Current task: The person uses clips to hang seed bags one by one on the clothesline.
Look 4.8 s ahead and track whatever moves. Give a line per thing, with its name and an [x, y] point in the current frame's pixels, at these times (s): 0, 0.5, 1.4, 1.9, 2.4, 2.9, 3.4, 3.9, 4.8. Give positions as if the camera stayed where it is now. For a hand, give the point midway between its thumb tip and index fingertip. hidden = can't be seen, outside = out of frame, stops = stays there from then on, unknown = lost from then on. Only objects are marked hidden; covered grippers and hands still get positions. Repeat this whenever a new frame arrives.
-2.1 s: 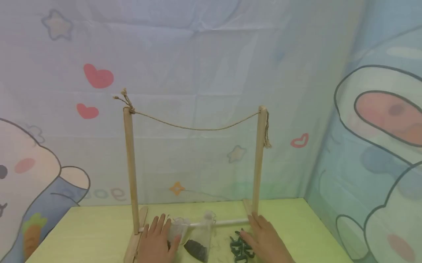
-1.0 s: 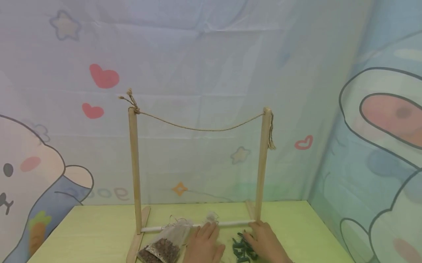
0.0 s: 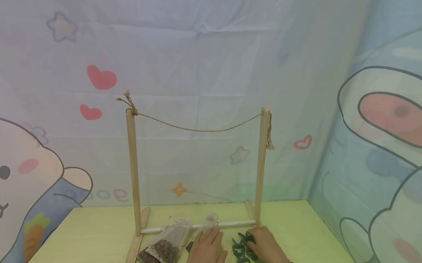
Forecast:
mesh bag of black seeds: [199, 244] [199, 244] [199, 244] [199, 244] [199, 244] [199, 244] [211, 244] [208, 247] [210, 242]
green plastic clip: [247, 237] [239, 222] [214, 226] [218, 239] [213, 236] [223, 233] [235, 229] [234, 234] [236, 222]
left hand: [230, 233] [223, 223] [224, 221] [226, 224] [225, 225] [225, 226] [213, 213] [217, 213] [218, 215]
right hand: [250, 233] [244, 219] [219, 221] [222, 223] [219, 224] [225, 222] [237, 218] [237, 220] [242, 212]

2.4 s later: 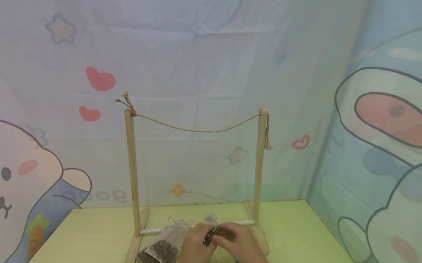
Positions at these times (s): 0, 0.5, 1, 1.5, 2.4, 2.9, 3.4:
mesh bag of black seeds: [210, 220] [210, 220] [206, 242] [205, 246] [207, 241] [212, 230] [216, 212]
green plastic clip: [211, 235] [221, 233] [233, 229] [232, 234] [234, 222] [238, 204] [241, 174]
left hand: [223, 225] [223, 226] [212, 214] [216, 213] [217, 215] [218, 205] [225, 186]
right hand: [217, 224] [224, 222] [236, 218] [236, 220] [241, 212] [248, 196] [249, 169]

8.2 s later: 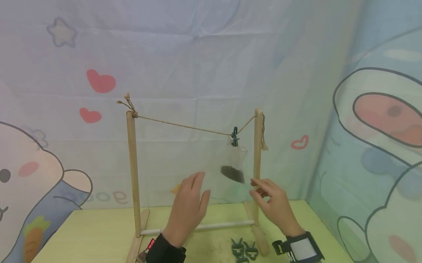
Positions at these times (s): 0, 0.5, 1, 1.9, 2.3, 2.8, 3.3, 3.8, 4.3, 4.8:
green plastic clip: [237, 248] [237, 248] [237, 248] [237, 248] [236, 248] [236, 248] [226, 231] [221, 231] [222, 232] [220, 236]
left hand: [214, 177] [210, 208] [209, 219] unknown
right hand: [253, 181] [248, 210] [244, 217] [246, 238] [248, 240] [247, 241] [234, 223] [226, 221] stops

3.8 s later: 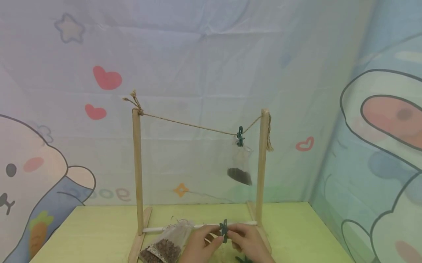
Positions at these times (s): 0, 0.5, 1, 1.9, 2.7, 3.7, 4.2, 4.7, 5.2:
mesh bag of brown seeds: [172, 243] [172, 243] [172, 243] [172, 243] [169, 244] [186, 244] [192, 242] [199, 227] [205, 205]
green plastic clip: [224, 231] [225, 232] [223, 236] [227, 238] [227, 240] [228, 239] [228, 237] [234, 207] [238, 166]
left hand: [228, 223] [231, 225] [230, 229] [202, 217] [202, 228] [204, 232] [202, 224] [206, 209] [212, 186]
right hand: [229, 221] [228, 223] [231, 222] [234, 223] [236, 225] [236, 225] [236, 223] [244, 200] [247, 164]

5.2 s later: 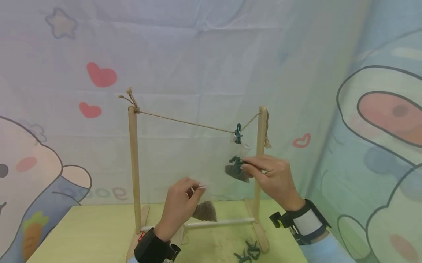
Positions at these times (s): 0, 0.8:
mesh bag of brown seeds: [204, 205] [215, 171]
green plastic clip: [236, 164] [232, 128]
left hand: [211, 184] [220, 153]
right hand: [245, 161] [238, 126]

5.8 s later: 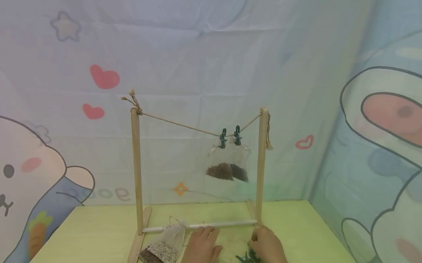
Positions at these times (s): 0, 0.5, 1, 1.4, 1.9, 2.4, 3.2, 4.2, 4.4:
green plastic clip: [253, 253] [253, 254] [250, 249] [230, 237] [219, 233] [214, 231] [217, 233] [221, 238] [222, 239]
left hand: [226, 230] [225, 230] [221, 226] [224, 222] [228, 224] [223, 223] [223, 225] [192, 221] [192, 220]
right hand: [253, 234] [253, 238] [250, 232] [234, 220] [226, 223] [226, 218] [226, 224] [230, 225] [230, 225]

